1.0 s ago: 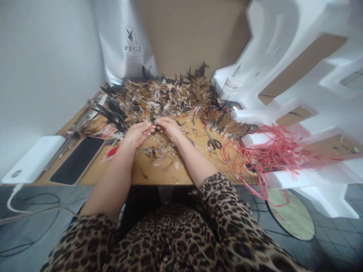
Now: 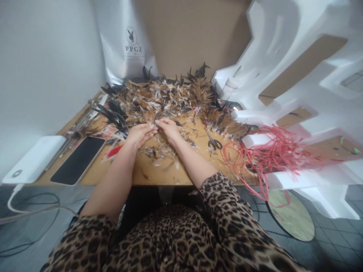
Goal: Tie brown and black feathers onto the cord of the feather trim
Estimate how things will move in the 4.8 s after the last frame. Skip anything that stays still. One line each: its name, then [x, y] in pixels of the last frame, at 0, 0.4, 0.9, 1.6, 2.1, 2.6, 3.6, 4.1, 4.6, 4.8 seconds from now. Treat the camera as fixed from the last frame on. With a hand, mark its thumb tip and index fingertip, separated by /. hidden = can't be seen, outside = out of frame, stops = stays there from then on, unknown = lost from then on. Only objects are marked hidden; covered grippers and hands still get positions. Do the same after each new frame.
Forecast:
bunch of brown and black feathers: [151, 118] [150, 118] [133, 109] [133, 110] [148, 115] [149, 117] [126, 110] [127, 110] [126, 109] [124, 107]
left hand: [155, 127]/[154, 126] [154, 126]/[154, 127] [134, 117]/[133, 118] [137, 117]/[136, 118] [150, 124]/[151, 124] [152, 126]/[153, 125] [132, 116]/[132, 119] [133, 117]/[135, 120] [132, 116]/[134, 119] [130, 114]/[131, 117]
right hand: [155, 120]/[158, 124] [155, 121]/[156, 123] [161, 122]/[160, 122] [163, 129]/[162, 129] [153, 117]/[155, 118] [154, 118]/[156, 120] [157, 123]/[155, 124] [158, 123]/[156, 125] [154, 125]/[153, 126] [154, 122]/[153, 124]

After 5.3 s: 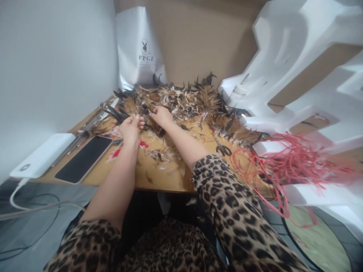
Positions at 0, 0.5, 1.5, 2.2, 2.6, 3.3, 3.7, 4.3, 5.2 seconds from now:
bunch of brown and black feathers: [132, 108] [133, 110] [146, 113] [149, 117] [153, 118] [155, 119] [141, 112] [132, 110] [135, 109]
long black feather: hidden hidden hidden hidden [165, 145] [165, 145] [164, 146] [157, 111] hidden
left hand: [139, 115]/[139, 119] [140, 115]/[139, 119] [152, 122]/[151, 123] [152, 126]/[153, 123] [154, 125]/[154, 123] [160, 128]/[160, 127] [146, 120]/[146, 120] [135, 115]/[133, 115] [139, 115]/[137, 116]
right hand: [151, 114]/[153, 116] [167, 123]/[165, 121] [175, 118]/[170, 117] [173, 119]/[169, 108] [160, 121]/[163, 121] [160, 121]/[162, 124] [175, 141]/[171, 140] [167, 116]/[171, 117] [158, 136]/[160, 136]

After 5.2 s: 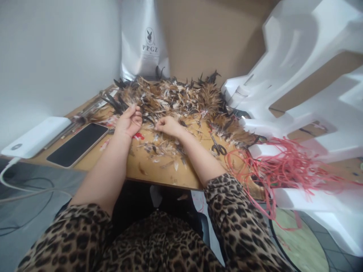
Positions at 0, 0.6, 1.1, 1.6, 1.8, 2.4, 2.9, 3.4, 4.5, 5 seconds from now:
bunch of brown and black feathers: [133, 99] [151, 111] [156, 113] [155, 113] [156, 114] [153, 114] [154, 114] [154, 112] stops
left hand: [136, 105]/[134, 106] [151, 118]/[152, 116] [155, 121]/[157, 118] [155, 119]/[154, 117] [155, 119]/[156, 117] [155, 116]/[154, 116] [155, 115]/[155, 117] [154, 115]/[152, 116] [158, 120]/[157, 120] [157, 120]/[158, 120]
right hand: [155, 129]/[157, 129] [162, 113]/[166, 115] [160, 111]/[162, 111] [160, 110]/[158, 111] [159, 112]/[159, 112] [157, 120]/[159, 121] [155, 119]/[159, 120] [155, 116]/[158, 119] [157, 116]/[163, 120] [157, 116]/[162, 118]

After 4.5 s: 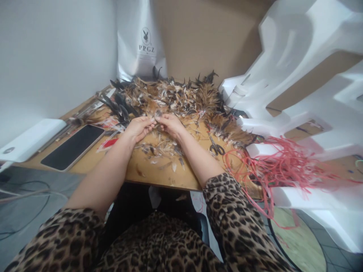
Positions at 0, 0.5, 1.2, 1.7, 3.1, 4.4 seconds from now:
bunch of brown and black feathers: [154, 113] [154, 113] [153, 113] [154, 113] [152, 110] [136, 103]
left hand: [156, 121]/[154, 121] [155, 121]/[156, 121] [157, 122]/[155, 122] [156, 123]/[156, 121] [153, 116]/[153, 117] [140, 108]/[139, 109]
right hand: [155, 117]/[161, 120] [154, 116]/[159, 118] [154, 115]/[159, 120] [153, 115]/[159, 119] [158, 118]/[158, 120] [160, 122]/[160, 123]

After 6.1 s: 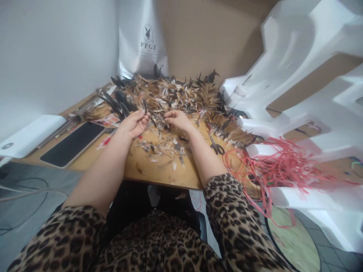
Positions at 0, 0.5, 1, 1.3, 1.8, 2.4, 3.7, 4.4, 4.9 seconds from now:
bunch of brown and black feathers: [142, 106] [145, 109] [155, 111] [155, 111] [143, 103] [132, 97] [146, 104] [139, 100] [143, 102]
left hand: [148, 112]/[147, 112] [149, 116]/[148, 113] [156, 119]/[156, 119] [156, 120]/[157, 120] [147, 110]/[146, 112] [137, 105]/[136, 106] [149, 114]/[148, 114] [142, 108]/[141, 109] [145, 111]/[145, 112]
right hand: [166, 120]/[165, 118] [152, 127]/[157, 126] [157, 112]/[161, 115] [156, 113]/[160, 116] [159, 113]/[158, 116] [146, 125]/[145, 125] [166, 126]/[162, 125] [152, 126]/[152, 123] [160, 119]/[159, 120]

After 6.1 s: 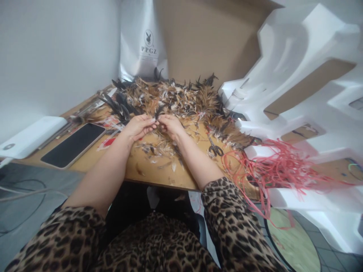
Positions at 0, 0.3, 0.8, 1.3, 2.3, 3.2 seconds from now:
bunch of brown and black feathers: [156, 112] [154, 110] [154, 111] [135, 101] [154, 114] [153, 113]
left hand: [156, 121]/[156, 121] [153, 119]/[154, 118] [155, 121]/[155, 120] [138, 109]/[138, 109] [155, 122]/[154, 122] [153, 117]/[153, 120]
right hand: [156, 116]/[158, 119] [157, 114]/[159, 116] [156, 115]/[157, 117] [156, 120]/[155, 121] [165, 125]/[164, 126] [165, 118]/[166, 120]

